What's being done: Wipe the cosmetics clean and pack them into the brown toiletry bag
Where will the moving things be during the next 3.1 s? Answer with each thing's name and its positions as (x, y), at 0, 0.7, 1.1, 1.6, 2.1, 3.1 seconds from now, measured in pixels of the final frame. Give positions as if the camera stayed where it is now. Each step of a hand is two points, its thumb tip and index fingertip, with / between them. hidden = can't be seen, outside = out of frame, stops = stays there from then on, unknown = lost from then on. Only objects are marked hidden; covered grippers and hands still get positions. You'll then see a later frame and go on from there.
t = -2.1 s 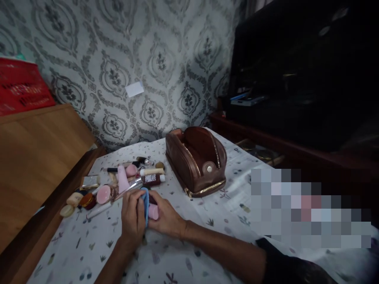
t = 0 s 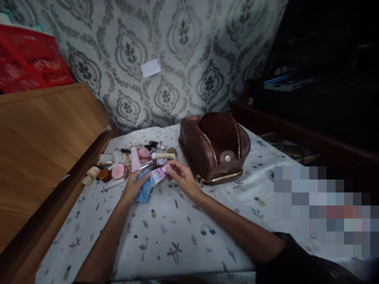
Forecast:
blue cleaning cloth: (143, 188) (155, 184) (150, 185) (148, 184) (147, 189) (145, 192)
small pink and white tube: (158, 174) (161, 178) (162, 180) (161, 179) (160, 183) (165, 193)
left hand: (151, 172)/(150, 176) (159, 178)/(158, 169) (154, 176)/(155, 168) (151, 179)/(148, 167) (153, 178)/(158, 174) (153, 180)/(157, 177)
right hand: (166, 168)/(165, 165) (158, 186)/(159, 165) (157, 190)/(158, 185) (157, 188)/(158, 183) (157, 192)/(156, 190) (158, 184)/(159, 191)

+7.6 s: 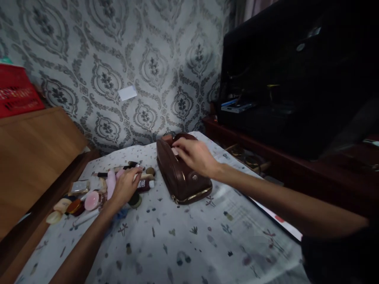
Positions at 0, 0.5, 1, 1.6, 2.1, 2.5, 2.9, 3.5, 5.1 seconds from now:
small pink and white tube: (176, 151) (180, 145) (180, 145) (180, 145) (180, 145) (180, 145) (180, 144) (182, 147) (193, 140)
left hand: (139, 174)/(142, 175) (119, 204)/(123, 203) (110, 204)/(114, 203) (115, 196)/(114, 188) (116, 199)/(115, 188) (115, 199)/(114, 189) (116, 184)/(115, 177) (178, 154)/(179, 149) (179, 150)/(178, 146)
right hand: (178, 150)/(173, 149) (146, 206)/(140, 205) (139, 210)/(134, 203) (139, 209)/(135, 206) (139, 209)/(135, 208) (141, 192)/(134, 191) (177, 138)/(174, 138) (182, 142)/(178, 140) (199, 138)/(197, 134)

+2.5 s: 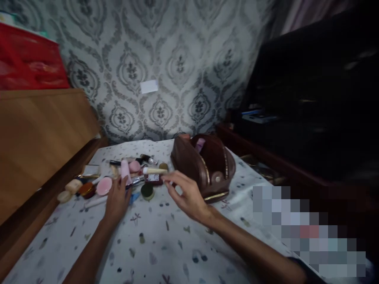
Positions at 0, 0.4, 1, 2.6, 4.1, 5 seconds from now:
small pink and white tube: (200, 145) (200, 143) (199, 147) (220, 142) hidden (221, 170)
left hand: (129, 187)/(128, 177) (136, 172)/(133, 165) (194, 154)/(195, 150) (195, 150)/(194, 146) (145, 155)/(147, 156) (154, 173)/(153, 169)
right hand: (169, 183)/(162, 181) (203, 137)/(198, 137) (202, 142)/(197, 140) (229, 140)/(226, 136) unknown

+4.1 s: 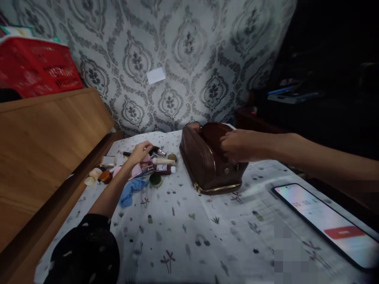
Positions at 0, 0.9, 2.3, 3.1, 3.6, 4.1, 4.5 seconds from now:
blue cleaning cloth: (133, 190) (133, 190) (140, 187) (137, 193) (139, 193) (141, 189) (137, 193)
cream tube with white cap: (164, 161) (165, 161) (166, 186) (161, 188) (167, 186) (167, 186) (166, 182)
left hand: (153, 147)/(155, 148) (162, 164)/(161, 160) (142, 181)/(145, 180) (143, 175)/(145, 178) (148, 184)/(151, 173) (146, 177)/(147, 185) (143, 183)/(148, 172)

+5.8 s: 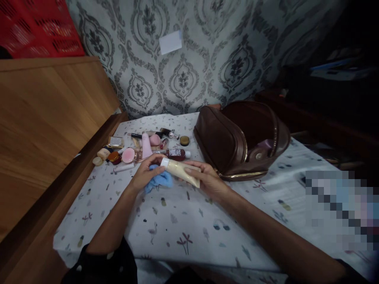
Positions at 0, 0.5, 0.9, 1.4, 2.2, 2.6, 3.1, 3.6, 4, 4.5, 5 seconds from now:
blue cleaning cloth: (159, 178) (159, 179) (159, 180) (159, 181) (183, 174) (168, 167) (180, 185) (183, 174) (174, 166) (175, 173) (186, 188)
cream tube with white cap: (180, 171) (176, 172) (176, 174) (180, 179) (189, 167) (184, 176) (190, 171) (190, 179) (192, 180) (193, 176) (194, 172)
left hand: (166, 167)/(166, 159) (167, 166)/(166, 161) (167, 168)/(167, 163) (166, 166)/(167, 161) (180, 181)/(188, 178) (166, 163)/(170, 154) (178, 181)/(185, 181) (181, 178)/(186, 171) (173, 170)/(175, 164) (175, 173)/(178, 168) (187, 188)/(192, 186)
right hand: (184, 170)/(181, 165) (176, 187)/(175, 168) (175, 183)/(172, 171) (181, 178)/(172, 179) (191, 160)/(188, 166) (185, 166)/(181, 159) (191, 160)/(185, 164) (188, 163)/(183, 160) (188, 160)/(183, 164) (189, 159)/(186, 164) (191, 157)/(186, 165)

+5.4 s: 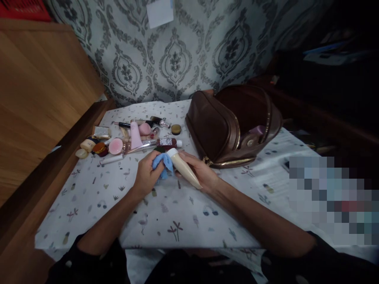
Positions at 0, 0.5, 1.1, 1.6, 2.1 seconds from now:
blue cleaning cloth: (163, 165) (177, 184) (152, 167) (160, 168) hidden
cream tube with white cap: (184, 169) (181, 160) (171, 160) (172, 161) (188, 162)
left hand: (164, 161)/(165, 160) (180, 181)/(180, 178) (154, 149)/(155, 149) (168, 158)/(164, 147) unknown
right hand: (178, 154)/(174, 154) (185, 146)/(188, 146) (169, 170)/(170, 156) (172, 159)/(168, 157) (190, 159)/(186, 155)

